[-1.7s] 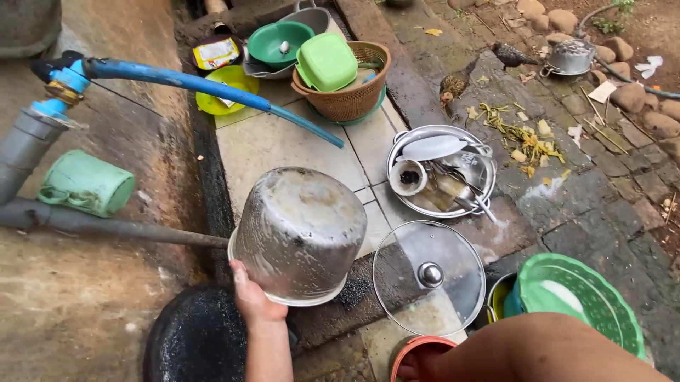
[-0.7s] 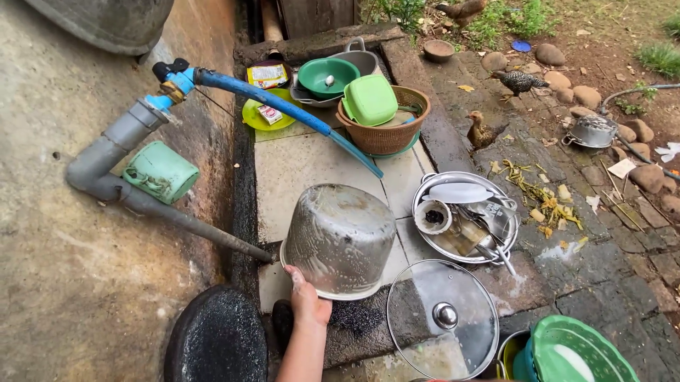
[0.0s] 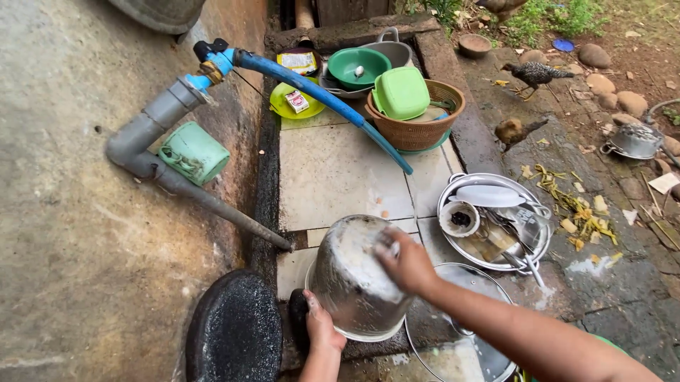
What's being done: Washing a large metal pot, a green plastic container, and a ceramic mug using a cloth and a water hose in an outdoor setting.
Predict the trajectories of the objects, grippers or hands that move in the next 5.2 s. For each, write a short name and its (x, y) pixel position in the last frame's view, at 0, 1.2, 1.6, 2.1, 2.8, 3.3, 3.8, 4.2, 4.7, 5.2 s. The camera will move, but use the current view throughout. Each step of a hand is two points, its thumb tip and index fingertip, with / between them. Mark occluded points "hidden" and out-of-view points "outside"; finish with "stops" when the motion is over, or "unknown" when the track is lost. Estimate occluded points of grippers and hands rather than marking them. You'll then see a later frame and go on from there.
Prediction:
large metal pot: (359, 278) (398, 247) (444, 263) (393, 245) (384, 247) (384, 244) (364, 224) (388, 232) (384, 246) (382, 232)
soapy washing cloth: (387, 246) (451, 290) (380, 267) (390, 279) (400, 246) (411, 230) (391, 273) (374, 270) (415, 214) (417, 225)
left hand: (302, 290)/(325, 291) (377, 301)/(372, 304) (406, 317)/(409, 300) (367, 298)/(370, 293) (361, 301)/(321, 268) (363, 296)/(323, 260) (370, 284)/(376, 277) (372, 294)/(361, 278) (366, 296)/(364, 289) (344, 270)/(322, 247)
right hand: (373, 248)/(383, 230) (402, 318)/(408, 319) (376, 266)/(375, 259) (385, 293)/(377, 278) (410, 261)/(412, 260) (394, 263)/(393, 252) (399, 281)/(390, 278) (370, 283)/(361, 262) (411, 239)/(403, 216) (410, 283)/(417, 281)

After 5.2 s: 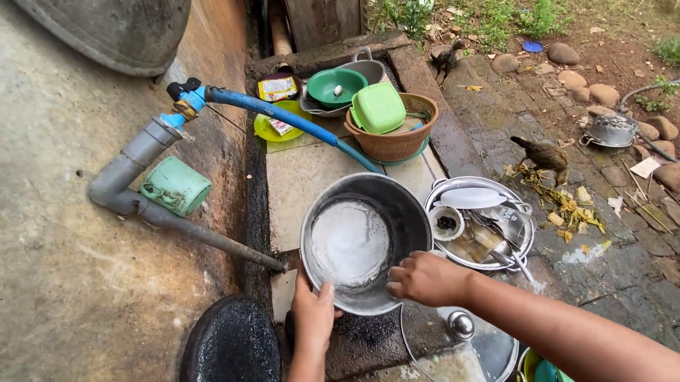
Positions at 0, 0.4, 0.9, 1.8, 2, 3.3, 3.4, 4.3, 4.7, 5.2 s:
large metal pot: (365, 243) (357, 252) (374, 257) (337, 281) (344, 279) (350, 280) (351, 278) (358, 282) stops
soapy washing cloth: (399, 233) (401, 242) (377, 266) (341, 302) (339, 301) (325, 294) (339, 261) hidden hidden (343, 299)
left hand: (331, 284)/(309, 264) (350, 306)/(355, 296) (349, 300)/(309, 271) (317, 254)/(334, 227) (334, 246)/(352, 226) (320, 247)/(339, 221) (324, 245)/(342, 221) (333, 244)/(351, 224) (342, 242)/(358, 225) (329, 245)/(346, 227)
right hand: (397, 290)/(404, 288) (390, 267)/(389, 251) (344, 306)/(340, 300) (341, 311)/(330, 311) (318, 320)/(318, 317) (320, 296)/(326, 283) (330, 278)/(332, 276) (312, 306)/(313, 301) (324, 301)/(325, 297) (345, 294)/(348, 290)

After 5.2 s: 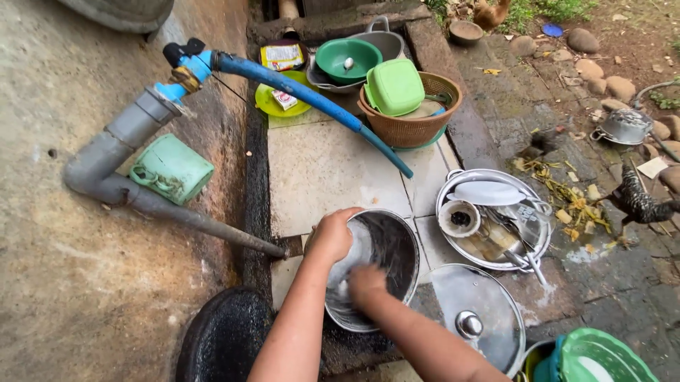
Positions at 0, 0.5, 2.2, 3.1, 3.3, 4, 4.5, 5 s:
large metal pot: (368, 268) (358, 244) (400, 200) (400, 200) (393, 209) (485, 138) (520, 112) (496, 121)
left hand: (342, 231)/(361, 213) (307, 240)/(306, 220) unknown
right hand: (351, 280)/(354, 275) (442, 376)/(459, 360) (429, 111)/(444, 118) (424, 149)/(428, 148) (410, 162)/(410, 172) (549, 143)/(536, 126) (543, 150)/(561, 141) (525, 151)/(537, 145)

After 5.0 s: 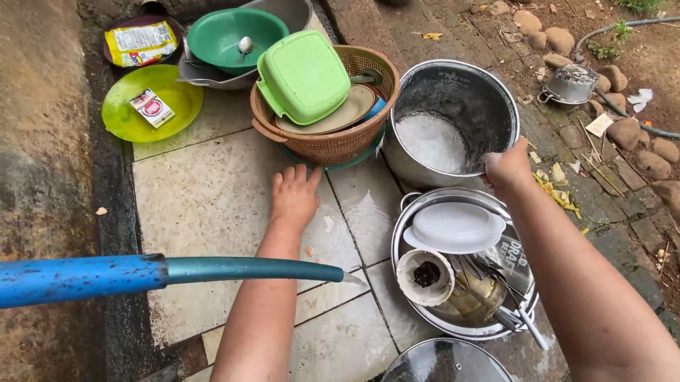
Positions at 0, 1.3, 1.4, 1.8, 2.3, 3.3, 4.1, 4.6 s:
large metal pot: (452, 123) (407, 134) (399, 136) (400, 143) stops
brown plastic basket of dishes: (325, 107) (271, 141) (262, 152) (266, 242) (264, 342) (255, 378) stops
left hand: (316, 195)/(317, 171) (268, 206)/(271, 209) (269, 220)/(274, 222) (289, 307)/(294, 303) (258, 377)/outside outside outside outside
right hand: (491, 159)/(505, 148) (456, 149)/(475, 128) (445, 153)/(463, 132) (396, 197)/(397, 163) outside outside outside outside

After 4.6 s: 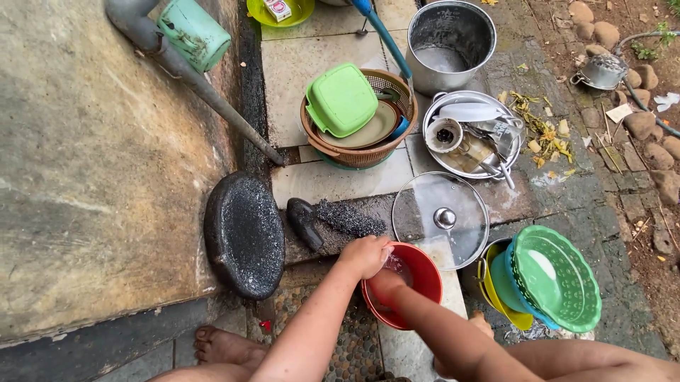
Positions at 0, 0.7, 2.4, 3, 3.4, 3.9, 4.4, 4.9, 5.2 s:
green plastic container: (341, 100) (341, 100) (377, 102) (362, 108) (394, 101) (417, 123) (424, 152) (423, 160) (436, 166)
soapy washing cloth: hidden hidden hidden hidden hidden (500, 211) (446, 134) (458, 115) (455, 108)
left hand: (388, 249)/(388, 246) (388, 250)/(386, 248) (387, 90)/(367, 68) (326, 119)/(342, 114) (358, 109)/(376, 101) (368, 132)/(391, 124) (388, 150)/(404, 154) (382, 149)/(403, 151) (393, 144)/(413, 149)

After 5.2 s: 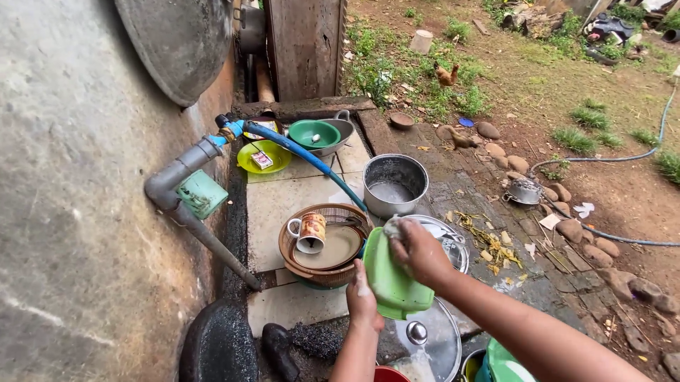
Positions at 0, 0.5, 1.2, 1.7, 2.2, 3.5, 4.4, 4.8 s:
green plastic container: (394, 276) (396, 283) (392, 279) (392, 274) (391, 270) (414, 310) (393, 300) (395, 284)
soapy washing cloth: (394, 230) (397, 255) (396, 278) (405, 240) (396, 250) (418, 268) (386, 273) (404, 247)
left hand: (352, 260)/(370, 263) (351, 266)/(369, 267) (350, 266)/(373, 261) (360, 262)/(378, 265) (365, 264)/(381, 270) (387, 271)/(380, 287) (363, 265)/(370, 290) (365, 267)/(368, 291)
right hand: (385, 250)/(384, 229) (392, 260)/(389, 251) (392, 279)/(395, 272) (397, 251)/(394, 242) (388, 253)/(390, 249) (414, 269)/(419, 268) (387, 269)/(388, 272) (404, 256)/(391, 252)

